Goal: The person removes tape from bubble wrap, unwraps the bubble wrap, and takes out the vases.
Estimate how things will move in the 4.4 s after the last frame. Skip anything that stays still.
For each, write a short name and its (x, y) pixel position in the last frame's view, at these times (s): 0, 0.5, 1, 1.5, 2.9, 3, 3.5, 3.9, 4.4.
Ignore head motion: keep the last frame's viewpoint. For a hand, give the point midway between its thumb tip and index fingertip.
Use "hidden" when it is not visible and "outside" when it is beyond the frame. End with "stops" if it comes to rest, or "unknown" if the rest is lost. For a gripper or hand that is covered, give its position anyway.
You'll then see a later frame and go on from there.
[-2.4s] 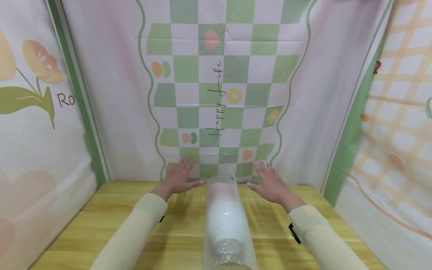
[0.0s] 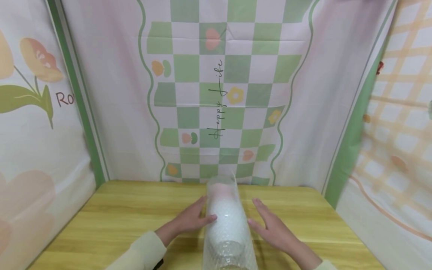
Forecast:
left hand: (221, 204) (224, 204) (226, 205) stops
right hand: (260, 209) (258, 217) (255, 222) (253, 225) stops

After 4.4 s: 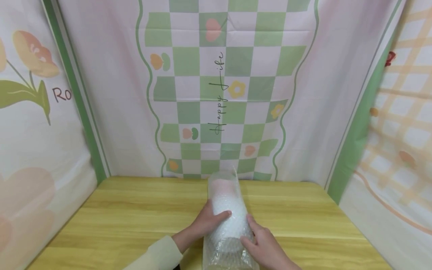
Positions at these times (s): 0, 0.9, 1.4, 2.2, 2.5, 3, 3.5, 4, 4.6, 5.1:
right hand: (253, 224) (253, 222) (254, 222) (256, 221) (256, 221) (255, 212) (252, 205) stops

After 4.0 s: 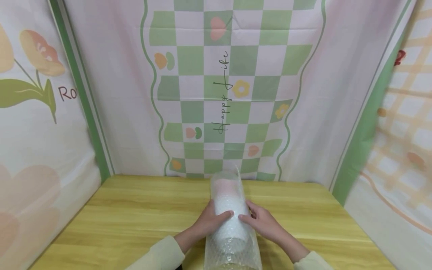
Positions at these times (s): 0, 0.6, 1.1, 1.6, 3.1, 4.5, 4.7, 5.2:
right hand: (252, 207) (254, 208) (255, 208) (254, 206) (255, 205) (257, 206) (257, 206) (257, 199)

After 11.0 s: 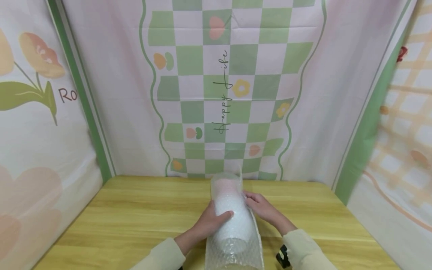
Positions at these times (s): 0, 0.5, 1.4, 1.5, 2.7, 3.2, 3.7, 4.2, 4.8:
right hand: (253, 194) (254, 194) (254, 194) (255, 194) (248, 184) stops

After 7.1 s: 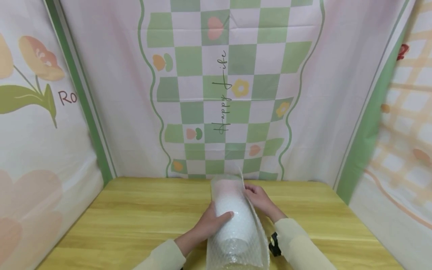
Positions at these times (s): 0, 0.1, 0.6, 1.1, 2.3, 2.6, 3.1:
clear bubble wrap sheet: (234, 223) (234, 223) (237, 223) (239, 223) (243, 224) stops
right hand: (252, 187) (252, 187) (255, 187) (261, 190) (270, 204) (272, 209) (276, 214)

